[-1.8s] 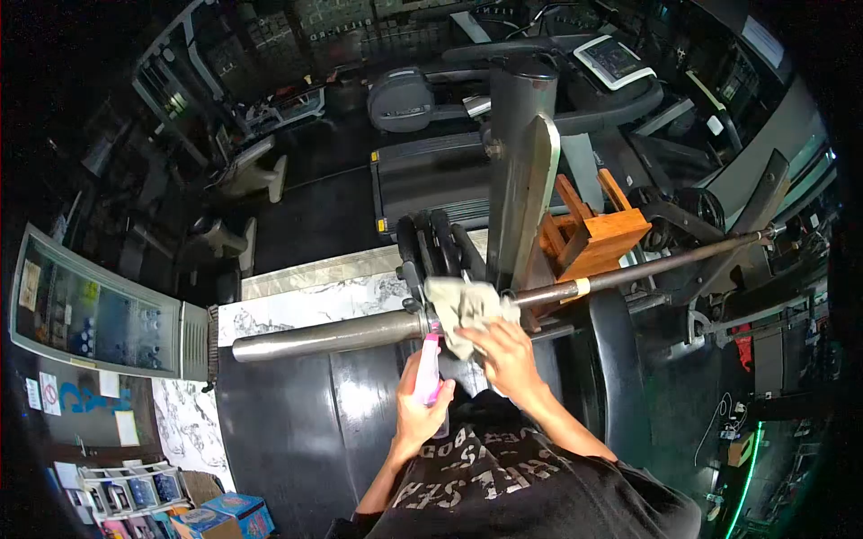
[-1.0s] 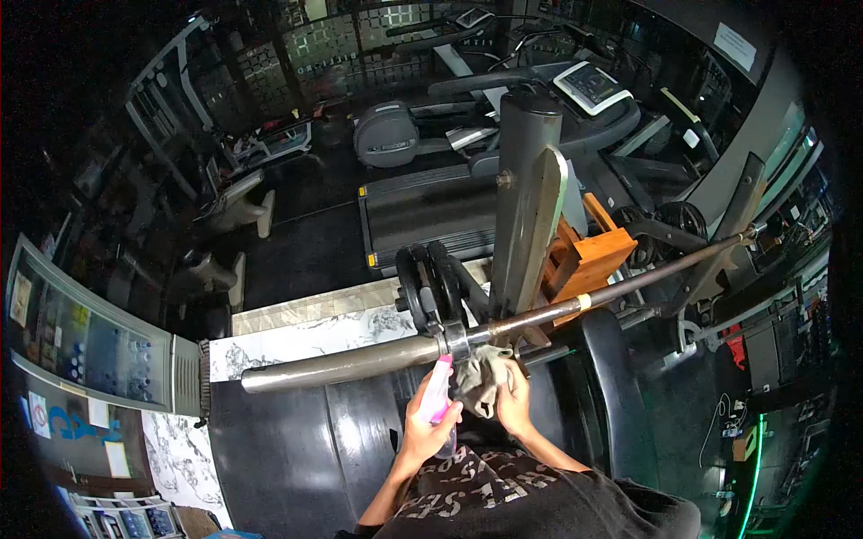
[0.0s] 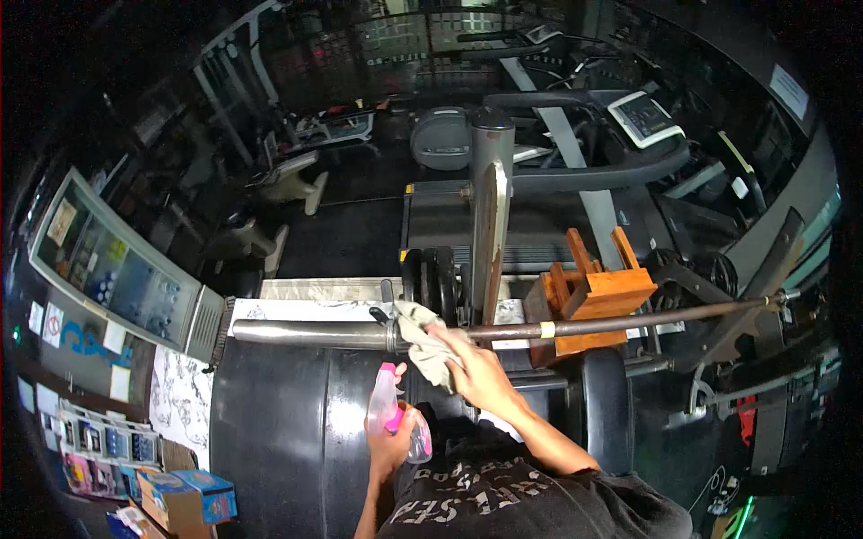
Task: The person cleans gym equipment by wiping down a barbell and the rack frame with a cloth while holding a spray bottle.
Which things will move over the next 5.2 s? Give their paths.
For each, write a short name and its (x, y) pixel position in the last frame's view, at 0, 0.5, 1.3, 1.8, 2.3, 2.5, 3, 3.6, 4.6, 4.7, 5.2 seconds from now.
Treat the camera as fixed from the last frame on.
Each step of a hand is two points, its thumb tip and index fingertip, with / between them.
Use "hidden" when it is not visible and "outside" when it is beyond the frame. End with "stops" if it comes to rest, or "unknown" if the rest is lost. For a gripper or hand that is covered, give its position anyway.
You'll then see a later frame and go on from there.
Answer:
clear spray bottle with pink nozzle: (391, 410) (458, 444) (514, 538) (564, 528) (571, 438) (572, 393) (578, 376) (582, 350) (597, 324) (593, 320) (593, 300)
beige cleaning cloth: (426, 344) (499, 396) (561, 486) (580, 489) (615, 368) (638, 317) (621, 284) (593, 273) (585, 279) (581, 278) (594, 277)
left hand: (414, 405)/(403, 385) (483, 442)/(460, 411) (532, 535)/(523, 524) (581, 527)/(571, 508) (596, 430)/(571, 414) (599, 383)/(565, 372) (602, 362)/(565, 353) (595, 342)/(576, 319) (604, 303)/(587, 305) (600, 300)/(583, 302) (602, 281)/(588, 280)
right hand: (448, 359)/(432, 327) (520, 386)/(500, 382) (568, 455)/(551, 464) (600, 472)/(560, 472) (623, 338)/(597, 347) (642, 290)/(622, 295) (627, 254)/(603, 267) (594, 256)/(575, 254) (588, 256)/(572, 260) (586, 255)/(568, 258) (600, 258)/(576, 250)

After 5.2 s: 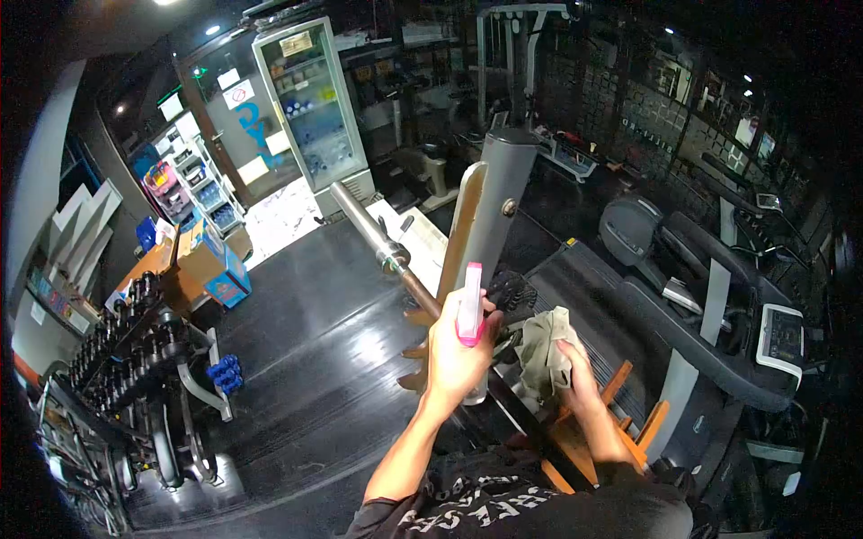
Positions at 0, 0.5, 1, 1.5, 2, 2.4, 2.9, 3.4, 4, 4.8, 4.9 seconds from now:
clear spray bottle with pink nozzle: (471, 313) (497, 285) (491, 331) (485, 342) (496, 345) stops
beige cleaning cloth: (542, 352) (548, 339) (521, 126) (517, 188) (488, 200) (474, 147) (494, 223) (464, 242) (477, 132) (526, 228) (552, 167)
left hand: (496, 312)/(481, 294) (519, 289)/(509, 265) (520, 329)/(505, 303) (510, 338)/(496, 316) (520, 343)/(506, 316) (517, 343)/(504, 316) (515, 341)/(501, 311) (518, 342)/(502, 315) (518, 341)/(504, 313) (517, 346)/(505, 321) (516, 347)/(503, 322)
right hand: (559, 338)/(552, 318) (573, 316)/(552, 305) (518, 159)/(520, 126) (536, 194)/(534, 158) (502, 225)/(487, 202) (485, 176)/(478, 141) (496, 225)/(493, 193) (467, 260)/(467, 230) (481, 134)/(481, 117) (533, 191)/(518, 187) (565, 148)/(544, 142)

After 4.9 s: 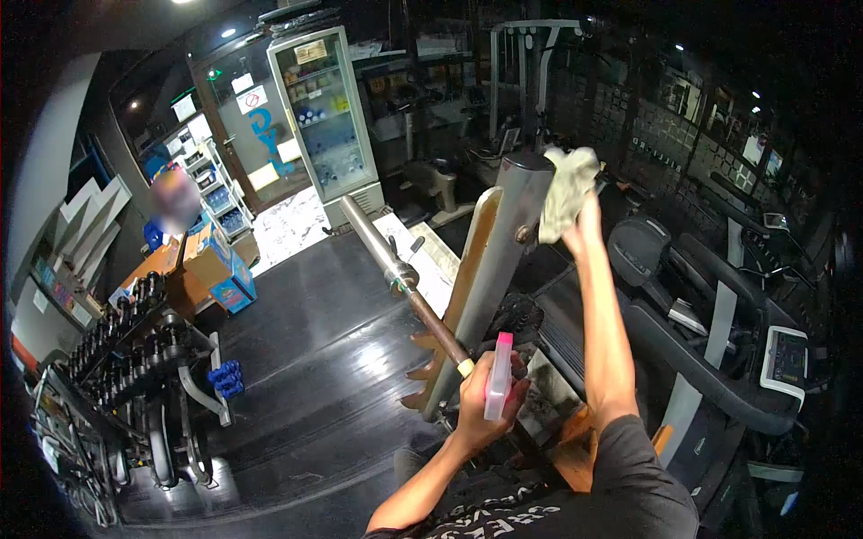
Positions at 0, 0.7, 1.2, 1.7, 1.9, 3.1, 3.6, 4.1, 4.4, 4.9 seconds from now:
beige cleaning cloth: (566, 191) (540, 250) (521, 278) (527, 206) (539, 237) (514, 207) (538, 179) (536, 241) (503, 190) (527, 256)
right hand: (580, 173)/(559, 165) (547, 224)/(532, 222) (531, 254)/(525, 253) (529, 223)/(527, 193) (549, 246)/(542, 223) (506, 232)/(498, 213) (537, 205)/(535, 180) (554, 246)/(546, 221) (497, 219)/(486, 187) (550, 258)/(555, 225)

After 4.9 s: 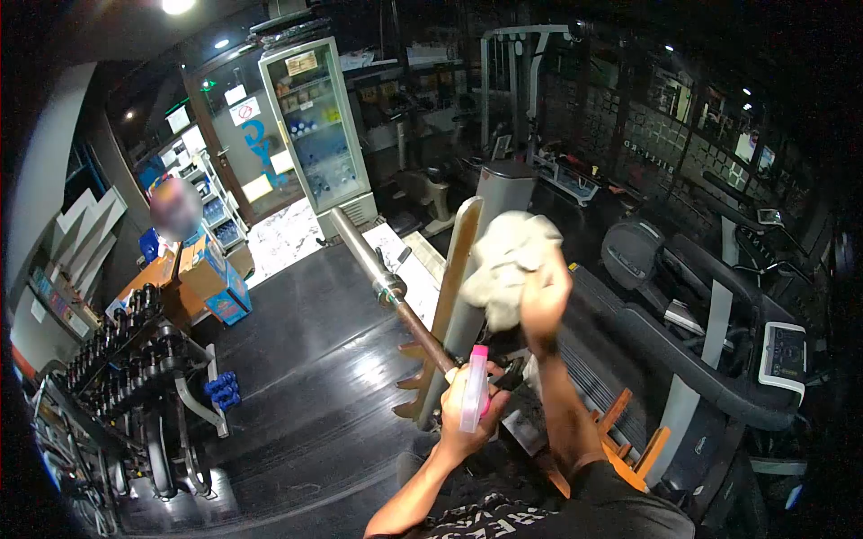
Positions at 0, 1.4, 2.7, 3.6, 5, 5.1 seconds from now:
clear spray bottle with pink nozzle: (476, 392) (491, 382) (479, 388) stops
beige cleaning cloth: (510, 264) (508, 299) (508, 267) (467, 273) (504, 230) (491, 200)
right hand: (532, 266)/(537, 233) (507, 273)/(496, 267) (513, 256)/(523, 237) (458, 292)/(448, 260) (522, 245)/(533, 196) (492, 222)/(500, 179)

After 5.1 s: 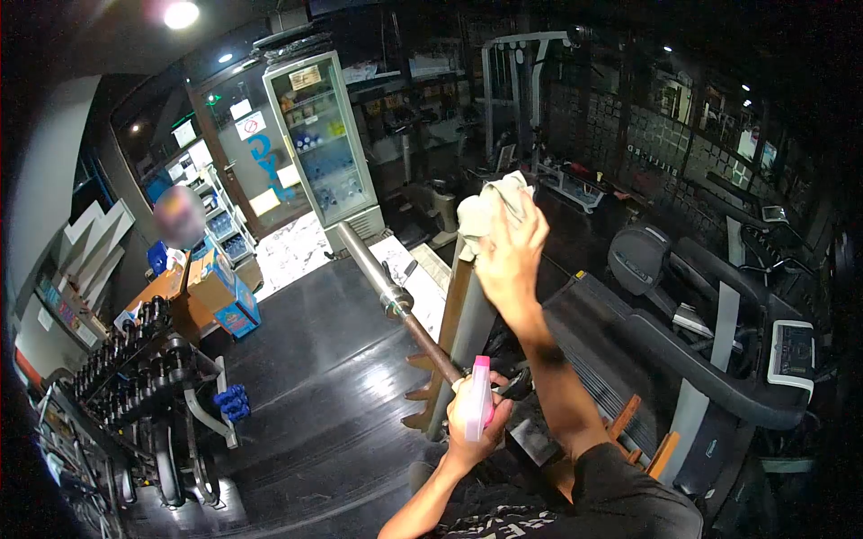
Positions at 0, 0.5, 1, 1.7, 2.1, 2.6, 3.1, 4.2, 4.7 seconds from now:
beige cleaning cloth: (492, 213) (483, 281) (506, 267) (475, 326) (493, 247) (489, 315) (477, 285) (536, 242) (503, 299)
right hand: (494, 235)/(500, 192) (479, 309)/(474, 289) (501, 278)/(527, 248) (473, 358)/(478, 331) (490, 271)/(490, 246) (490, 332)/(498, 304) (476, 305)/(469, 279) (542, 262)/(537, 235) (517, 307)/(507, 295)

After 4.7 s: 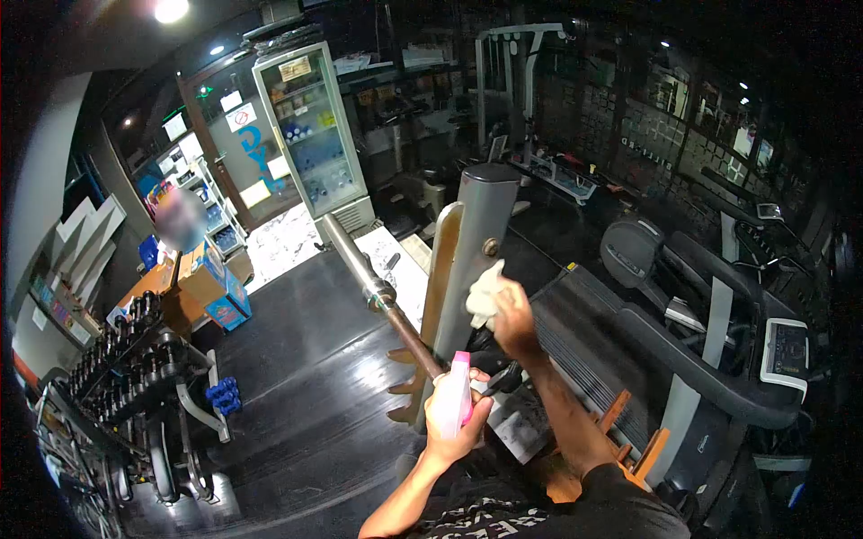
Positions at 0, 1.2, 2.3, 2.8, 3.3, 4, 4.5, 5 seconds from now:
clear spray bottle with pink nozzle: (458, 399) (399, 457) (383, 459) (390, 457) (383, 464) (393, 459) stops
beige cleaning cloth: (485, 294) (506, 241) (458, 336) (455, 271) (473, 273) (485, 275) (517, 262) (481, 320)
left hand: (486, 396)/(474, 367) (422, 452)/(408, 430) (408, 452)/(388, 426) (414, 454)/(398, 428) (407, 458)/(386, 429) (415, 453)/(395, 427) stops
right hand: (500, 302)/(489, 289) (507, 261)/(504, 235) (466, 354)/(461, 343) (445, 293)/(440, 281) (464, 297)/(467, 282) (476, 294)/(476, 288) (522, 265)/(534, 244) (486, 312)/(493, 299)

